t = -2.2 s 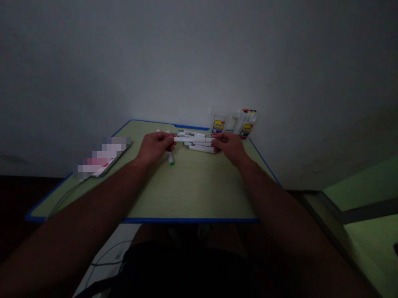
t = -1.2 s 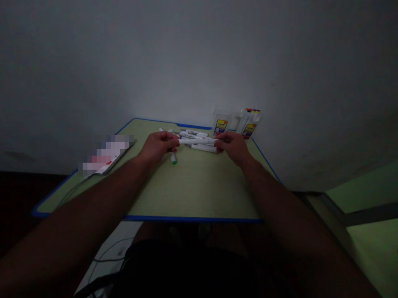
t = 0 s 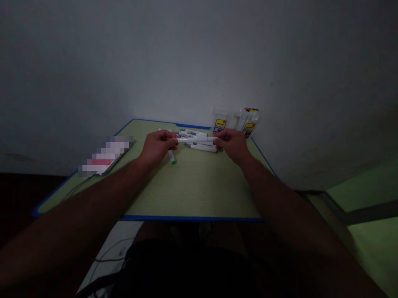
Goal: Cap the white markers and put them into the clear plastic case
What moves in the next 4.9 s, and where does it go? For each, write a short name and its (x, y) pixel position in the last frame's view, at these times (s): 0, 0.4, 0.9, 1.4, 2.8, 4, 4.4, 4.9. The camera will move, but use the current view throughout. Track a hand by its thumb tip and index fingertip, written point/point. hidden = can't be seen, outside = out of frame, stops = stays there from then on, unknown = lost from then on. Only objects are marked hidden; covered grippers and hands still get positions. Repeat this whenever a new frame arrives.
white marker with green ends: (196, 140) (198, 139) (199, 141) (198, 144) (201, 141) (213, 137) (214, 138) (209, 137)
left hand: (179, 141)/(176, 139) (183, 140)/(181, 135) (185, 139)/(185, 137) (184, 144)/(185, 142) (186, 139)/(185, 137) (187, 138)/(182, 141) (185, 141)/(182, 143) (189, 144)/(184, 143)
right hand: (211, 139)/(213, 138) (211, 143)/(210, 140) (209, 145)/(202, 140) (205, 146)/(201, 142) (206, 144)/(203, 140) (209, 136)/(214, 137) (213, 129)/(220, 131) (216, 128)/(219, 130)

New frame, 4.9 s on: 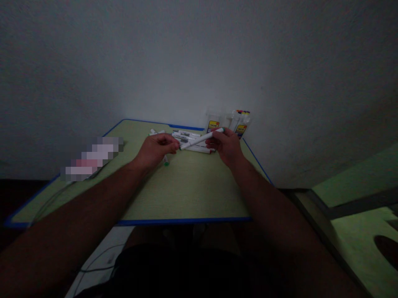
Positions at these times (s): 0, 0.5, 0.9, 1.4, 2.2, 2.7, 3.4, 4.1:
white marker with green ends: (202, 138) (201, 138) (198, 137) (197, 135) (265, 102) (257, 110) (241, 125) hidden
right hand: (210, 129)/(212, 132) (209, 128)/(213, 132) (214, 124)/(215, 131) (214, 127)/(216, 129) (289, 86)/(289, 90) (273, 91)/(270, 90) (248, 113)/(249, 112) (251, 113)/(251, 110)

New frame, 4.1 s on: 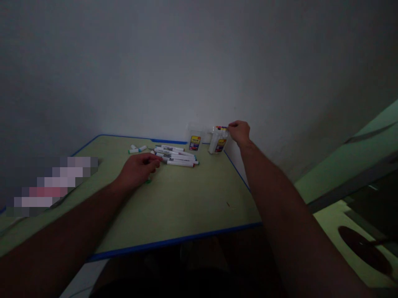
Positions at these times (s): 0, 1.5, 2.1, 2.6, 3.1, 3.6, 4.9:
left hand: (159, 163)/(162, 163) (136, 159)/(141, 156) (138, 158)/(142, 156) (138, 158)/(143, 157) (139, 158)/(143, 156) (140, 158)/(144, 158) (144, 157)/(149, 151)
right hand: (229, 128)/(228, 126) (191, 162)/(186, 160) (190, 165)/(185, 162) (189, 166)/(185, 161) (188, 169)/(185, 165) (186, 169)/(183, 166) (189, 160)/(186, 157)

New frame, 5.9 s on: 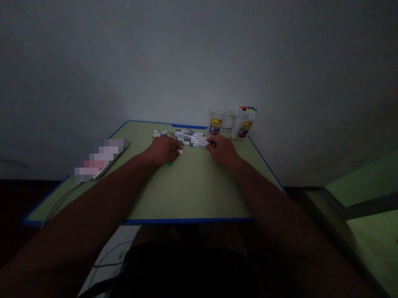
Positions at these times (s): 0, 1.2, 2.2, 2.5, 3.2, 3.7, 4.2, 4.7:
white marker cap with red end: (180, 151) (173, 134) (173, 133) (173, 133) (174, 134) (174, 134) (174, 135) (171, 132)
left hand: (178, 154)/(180, 152) (175, 137)/(174, 134) (175, 136)/(172, 134) (175, 137)/(173, 134) (176, 137)/(173, 135) (177, 137)/(174, 135) (177, 137)/(174, 135) (176, 135)/(172, 131)

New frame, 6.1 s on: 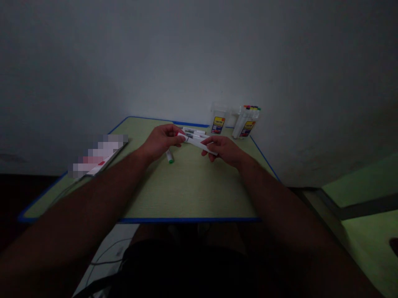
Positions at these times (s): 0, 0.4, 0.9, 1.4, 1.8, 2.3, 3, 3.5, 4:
white marker with red end: (200, 145) (202, 145) (202, 152) (200, 148) (199, 140) (200, 137) stops
white marker cap with red end: (182, 136) (186, 136) (184, 144) (181, 140) (180, 138) (180, 138) stops
left hand: (188, 140)/(182, 136) (191, 142)/(187, 136) (187, 146)/(187, 145) (185, 146)/(184, 141) (184, 143)/(186, 138) (184, 142)/(184, 137) stops
right hand: (205, 147)/(202, 145) (204, 149)/(203, 146) (201, 150)/(202, 147) (201, 148)/(206, 146) (206, 142)/(211, 138) (211, 138)/(215, 132) stops

